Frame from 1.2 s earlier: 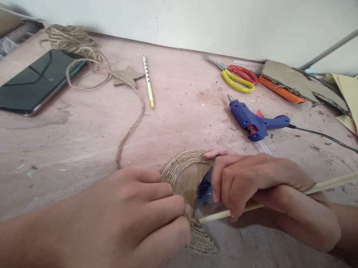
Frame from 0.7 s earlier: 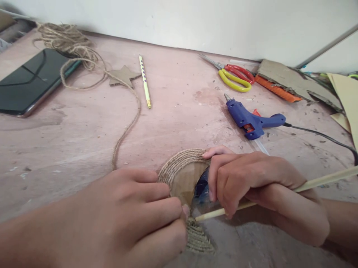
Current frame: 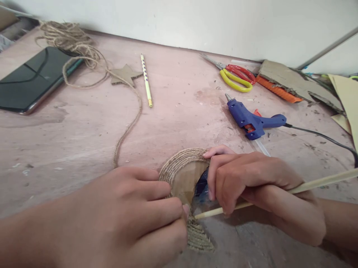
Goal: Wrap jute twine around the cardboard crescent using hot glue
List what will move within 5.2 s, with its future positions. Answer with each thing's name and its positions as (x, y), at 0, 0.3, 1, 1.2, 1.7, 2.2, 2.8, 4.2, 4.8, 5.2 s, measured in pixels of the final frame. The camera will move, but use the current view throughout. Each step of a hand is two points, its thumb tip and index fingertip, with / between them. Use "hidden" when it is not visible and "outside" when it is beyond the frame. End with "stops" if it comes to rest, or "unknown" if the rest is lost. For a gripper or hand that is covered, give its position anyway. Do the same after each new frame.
left hand: (166, 210)/(158, 242) (167, 234)/(156, 246) (169, 214)/(154, 240) (170, 221)/(153, 244) (168, 212)/(152, 240) (169, 210)/(156, 240) (173, 210)/(154, 240) (174, 199)/(155, 230) stops
right hand: (230, 190)/(239, 223) (234, 193)/(241, 223) (233, 194)/(243, 226) (235, 192)/(244, 228) (234, 193)/(245, 225) (231, 200)/(245, 231) (230, 196)/(245, 233) (236, 192)/(242, 232) (228, 190)/(235, 229) (230, 190)/(235, 230)

